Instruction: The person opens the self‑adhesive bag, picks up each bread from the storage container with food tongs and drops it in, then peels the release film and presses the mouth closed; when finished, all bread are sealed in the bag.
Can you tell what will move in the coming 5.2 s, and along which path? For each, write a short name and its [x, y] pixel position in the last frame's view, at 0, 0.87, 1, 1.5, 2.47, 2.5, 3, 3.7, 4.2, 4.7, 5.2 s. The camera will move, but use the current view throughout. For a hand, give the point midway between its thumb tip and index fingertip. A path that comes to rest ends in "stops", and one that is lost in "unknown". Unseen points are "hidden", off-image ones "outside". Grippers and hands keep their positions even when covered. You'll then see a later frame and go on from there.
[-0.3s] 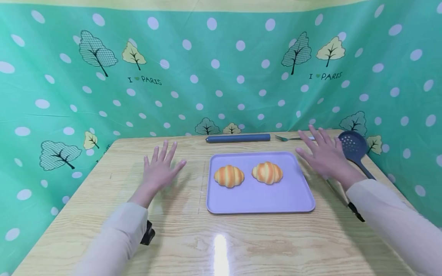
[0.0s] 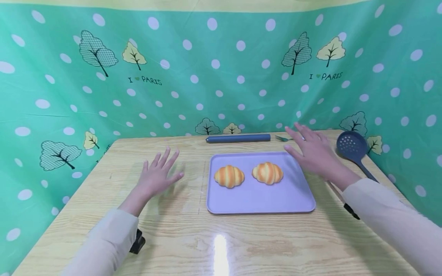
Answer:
clear plastic self-adhesive bag: [166, 189] [166, 189] [166, 189] [164, 187] [158, 184] stops
left hand: [177, 164] [177, 187] [176, 187] [174, 183] [167, 181] stops
right hand: [284, 137] [220, 160] [211, 162] [187, 171] [178, 175] [178, 175] [180, 179] [183, 184] stops

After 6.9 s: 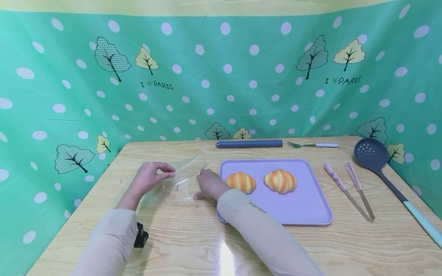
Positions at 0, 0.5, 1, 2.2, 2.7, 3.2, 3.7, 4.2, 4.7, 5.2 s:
left hand: [170, 174] [169, 173] [167, 176] [162, 179] [157, 169] [157, 162] [158, 156] [156, 170] [158, 172] [159, 172]

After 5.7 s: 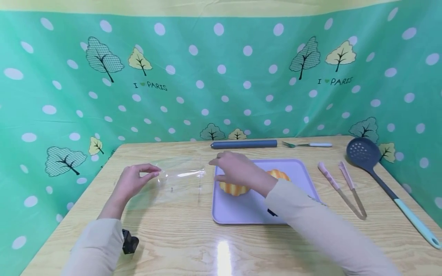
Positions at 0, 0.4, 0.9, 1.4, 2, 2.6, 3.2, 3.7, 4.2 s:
pink-tipped food tongs: [345, 188] [345, 188] [345, 188] [345, 188] [345, 188] [343, 185] [340, 173] [328, 163] [312, 166]
right hand: [209, 173] [233, 163] [278, 155] [325, 161] [346, 180] [341, 187] [338, 175] [324, 164] [306, 169]

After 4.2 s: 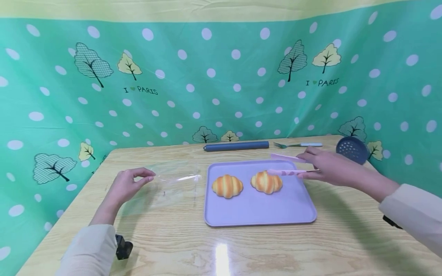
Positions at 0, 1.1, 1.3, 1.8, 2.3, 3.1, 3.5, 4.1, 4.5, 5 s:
pink-tipped food tongs: [300, 166] [296, 173] [295, 172] [294, 173] [293, 174] [287, 163] [262, 160] [231, 159] [217, 161] [202, 164]
striped croissant bread: [267, 182] [267, 182] [267, 182] [266, 182] [266, 182] [259, 169] [236, 168] [208, 169] [196, 170] [182, 174]
right hand: [295, 169] [289, 177] [288, 176] [286, 177] [287, 178] [282, 167] [258, 164] [224, 163] [211, 164] [196, 167]

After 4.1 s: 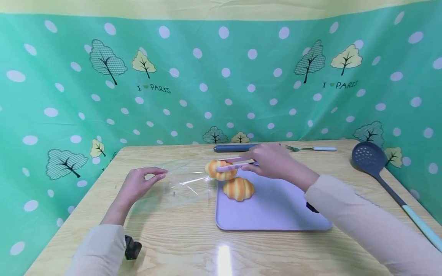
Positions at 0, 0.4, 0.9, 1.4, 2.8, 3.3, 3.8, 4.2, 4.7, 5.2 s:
pink-tipped food tongs: [247, 162] [232, 163] [216, 166] [203, 171] [195, 179] [208, 172] [225, 168] [238, 166] [259, 169] [269, 178]
striped croissant bread: [221, 170] [208, 171] [193, 175] [178, 184] [170, 193] stops
right hand: [238, 165] [223, 166] [208, 168] [195, 176] [187, 182] [201, 175] [218, 170] [233, 168] [254, 170] [262, 180]

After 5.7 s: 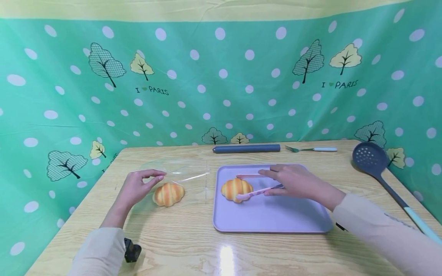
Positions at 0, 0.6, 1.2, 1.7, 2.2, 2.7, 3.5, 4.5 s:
pink-tipped food tongs: [267, 183] [267, 183] [267, 184] [268, 187] [260, 180] [241, 169] [216, 169] [215, 170]
striped croissant bread: [237, 190] [237, 191] [237, 191] [237, 192] [230, 184] [213, 175] [190, 174] [192, 175]
right hand: [261, 185] [259, 186] [259, 188] [260, 190] [251, 182] [232, 172] [206, 170] [206, 174]

